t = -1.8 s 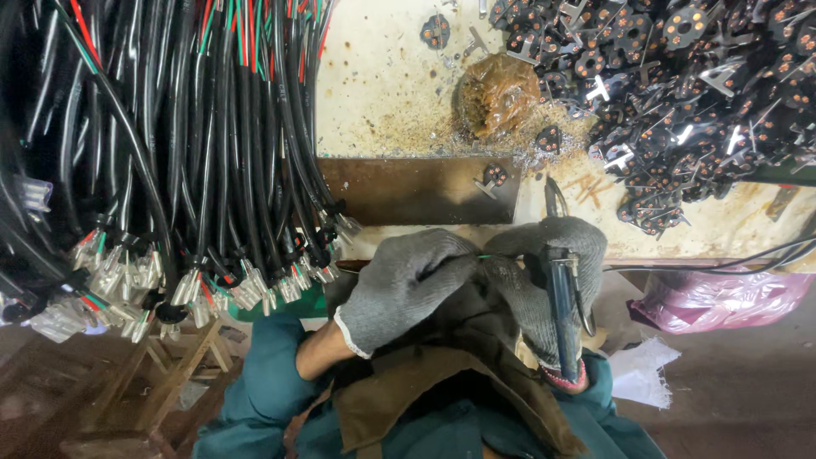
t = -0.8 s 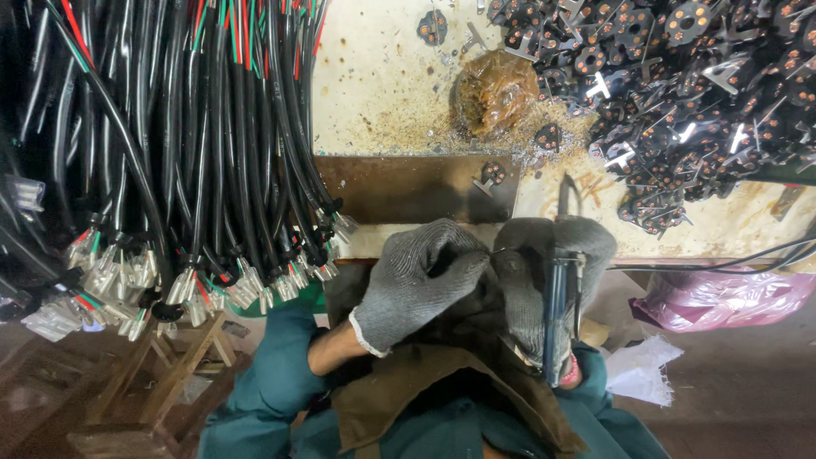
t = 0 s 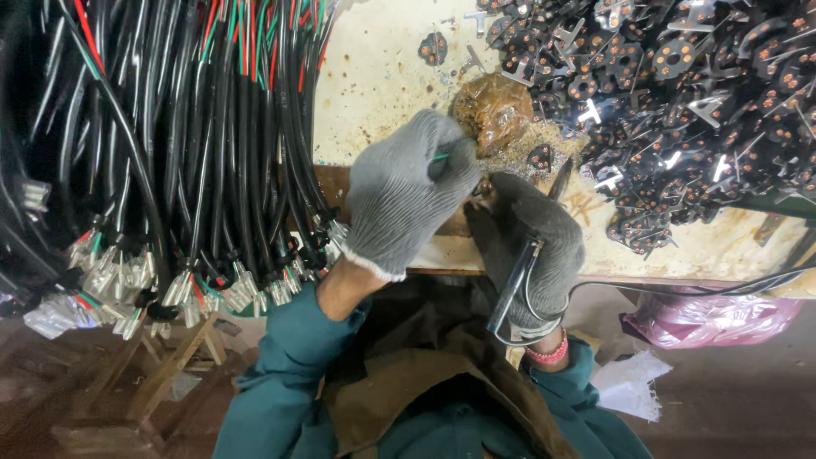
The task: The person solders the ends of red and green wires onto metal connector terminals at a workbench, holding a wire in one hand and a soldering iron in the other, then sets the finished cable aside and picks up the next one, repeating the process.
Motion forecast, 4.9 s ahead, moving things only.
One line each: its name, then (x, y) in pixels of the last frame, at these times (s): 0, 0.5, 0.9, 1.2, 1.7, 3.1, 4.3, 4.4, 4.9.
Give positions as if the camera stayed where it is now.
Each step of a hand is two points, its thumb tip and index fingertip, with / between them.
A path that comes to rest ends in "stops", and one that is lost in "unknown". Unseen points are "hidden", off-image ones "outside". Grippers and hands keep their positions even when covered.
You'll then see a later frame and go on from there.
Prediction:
soldering iron: (528, 252) (514, 257) (527, 289) (520, 287) (514, 293) (513, 287) (567, 318) (566, 270) (501, 291)
black cable with red and green wires: (440, 158) (431, 226) (445, 227) (446, 228) hidden hidden (447, 237) (448, 238) (450, 222)
round black connector with metal terminal: (482, 189) (465, 196) (468, 199) (468, 199) (468, 199) (468, 199) (466, 213) (466, 214) (464, 204)
left hand: (472, 158)/(457, 148) (452, 226)/(447, 208) (458, 226)/(456, 207) (460, 224)/(456, 207) (466, 222)/(463, 206) (470, 230)/(465, 206) (462, 235)/(452, 230) (464, 240)/(452, 227) (463, 215)/(446, 215)
right hand: (476, 215)/(515, 204) (466, 225)/(502, 216) (511, 269)/(515, 255) (502, 271)/(509, 255) (485, 273)/(497, 262) (484, 276)/(499, 259) (510, 252)/(534, 230) (517, 236)/(541, 215) (466, 263)/(474, 249)

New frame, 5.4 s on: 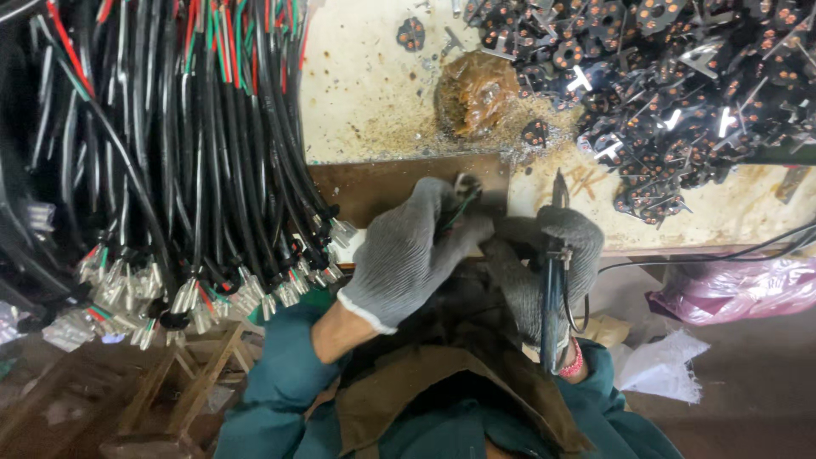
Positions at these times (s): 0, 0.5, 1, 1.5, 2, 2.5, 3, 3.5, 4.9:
soldering iron: (556, 268) (541, 266) (554, 256) (559, 253) (560, 252) (570, 250) (586, 247) (530, 252) (564, 249)
black cable with red and green wires: (453, 217) (462, 223) (467, 224) (464, 224) (464, 232) (470, 225) (446, 102) (467, 234) (474, 203)
round black connector with metal terminal: (468, 187) (474, 193) (475, 196) (476, 196) (483, 209) (492, 207) (425, 76) (479, 203) (482, 195)
left hand: (479, 229)/(446, 211) (458, 230)/(454, 215) (461, 231)/(458, 217) (466, 231)/(460, 218) (476, 237)/(473, 221) (491, 226)/(491, 212) (454, 114)/(447, 100) (468, 239)/(462, 227) (473, 217)/(468, 198)
right hand: (487, 243)/(498, 235) (481, 238)/(492, 224) (486, 232)/(506, 209) (500, 228)/(532, 200) (498, 236)/(520, 213) (521, 221)/(557, 205) (559, 214)/(601, 210) (486, 230)/(494, 193) (523, 238)/(528, 203)

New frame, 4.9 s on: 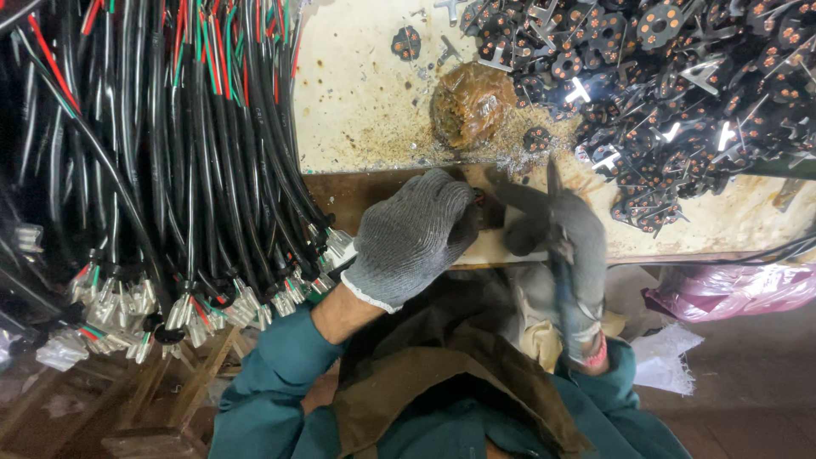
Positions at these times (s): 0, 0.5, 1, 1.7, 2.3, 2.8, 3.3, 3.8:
soldering iron: (561, 255) (528, 288) (529, 292) (516, 289) (588, 320) (554, 233) (545, 263) (583, 263)
black cable with red and green wires: (472, 207) (475, 210) (347, 273) (347, 273) (444, 210) (448, 203) (448, 208) (461, 223)
round black connector with metal terminal: (479, 199) (480, 203) hidden hidden (450, 201) (454, 196) (453, 198) (470, 215)
round black connector with metal terminal: (537, 140) (537, 140) (537, 140) (537, 140) (537, 140) (497, 185) (492, 187) (481, 188)
left hand: (470, 221)/(465, 202) (474, 218)/(465, 212) (478, 243)/(479, 210) (477, 246)/(478, 210) (450, 224)/(447, 209) (452, 212)/(449, 204) (452, 213)/(446, 207) (464, 239)/(456, 228)
right hand: (520, 243)/(525, 207) (497, 275)/(511, 259) (498, 277)/(509, 266) (487, 280)/(497, 255) (498, 237)/(516, 225) (513, 197)/(536, 184) (515, 215)/(503, 198) (522, 219)/(565, 210)

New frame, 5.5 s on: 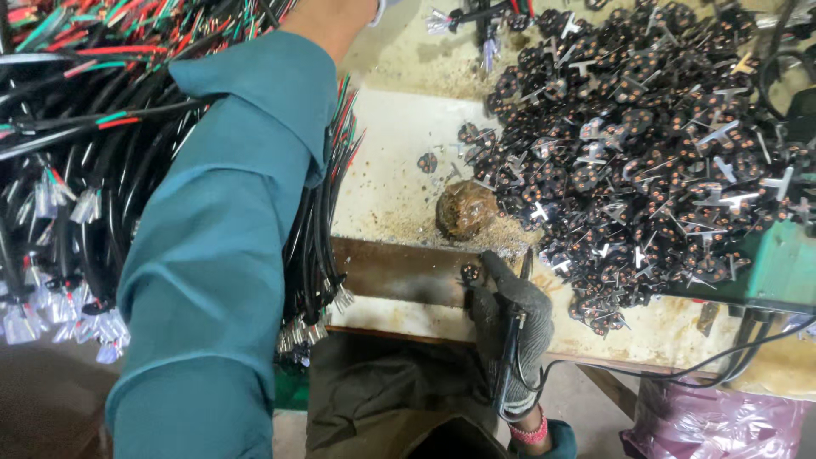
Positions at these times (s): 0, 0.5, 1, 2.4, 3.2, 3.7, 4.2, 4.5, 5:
soldering iron: (516, 321) (506, 331) (515, 320) (517, 358) (512, 345) (500, 360) (503, 350) (520, 358) (529, 347)
black cable with red and green wires: hidden hidden hidden (470, 252) (428, 321) (423, 308) (429, 305) (429, 327) (435, 328)
right hand: (479, 291)/(489, 262) (478, 299)/(496, 283) (484, 281)/(487, 268) (508, 307)/(510, 297) (459, 330)/(480, 315) (448, 331)/(459, 308) (444, 330)/(451, 309) (451, 336)/(468, 306) (465, 335)/(476, 319)

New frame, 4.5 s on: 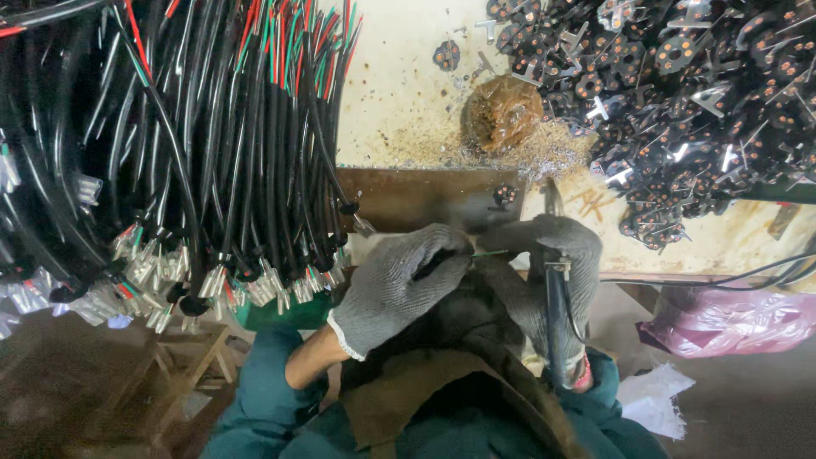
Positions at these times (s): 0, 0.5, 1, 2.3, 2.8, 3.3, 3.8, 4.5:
soldering iron: (556, 280) (564, 267) (613, 272) (547, 251) (537, 258) (536, 291) (520, 295) (521, 302)
black cable with red and green wires: (453, 256) (458, 256) (484, 249) (454, 162) (450, 223) (460, 227) (469, 231) hidden
round black connector with metal terminal: (505, 195) (505, 195) hidden (497, 201) (480, 205) (482, 208) (482, 208) hidden
left hand: (460, 265)/(461, 250) (473, 269)/(469, 251) (508, 259)/(503, 249) (486, 163)/(469, 150) (464, 227)/(460, 211) (468, 230)/(465, 213) (475, 237)/(475, 217) (474, 245)/(474, 220)
right hand: (477, 263)/(496, 230) (491, 259)/(503, 242) (536, 256)/(551, 241) (493, 217)/(516, 190) (485, 247)/(515, 218) (503, 285)/(526, 265) (491, 282)/(509, 266) (489, 290)/(496, 282)

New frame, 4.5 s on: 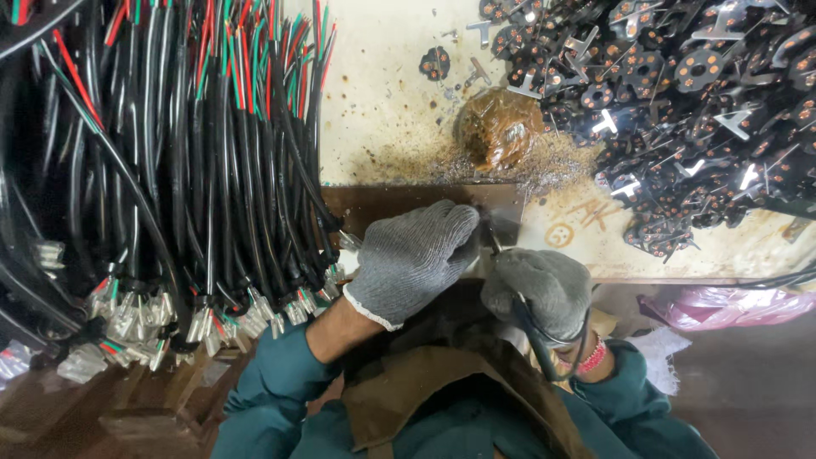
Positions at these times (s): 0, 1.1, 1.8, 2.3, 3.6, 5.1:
soldering iron: (520, 298) (484, 286) (531, 281) (553, 267) (551, 268) (564, 272)
black cable with red and green wires: hidden (459, 220) (458, 226) (466, 241) (471, 241) (477, 242)
round black connector with metal terminal: hidden (474, 205) (474, 203) (487, 213) (488, 216) (492, 223)
left hand: (471, 244)/(471, 220) (472, 219)/(455, 212) (470, 230)/(453, 212) (464, 252)/(462, 237) (470, 247)/(467, 235) (481, 248)/(477, 238)
right hand: (488, 285)/(496, 279) (474, 258)/(471, 251) (476, 254)/(486, 245) (484, 246)/(497, 239) (494, 252)/(501, 235) (503, 257)/(509, 235)

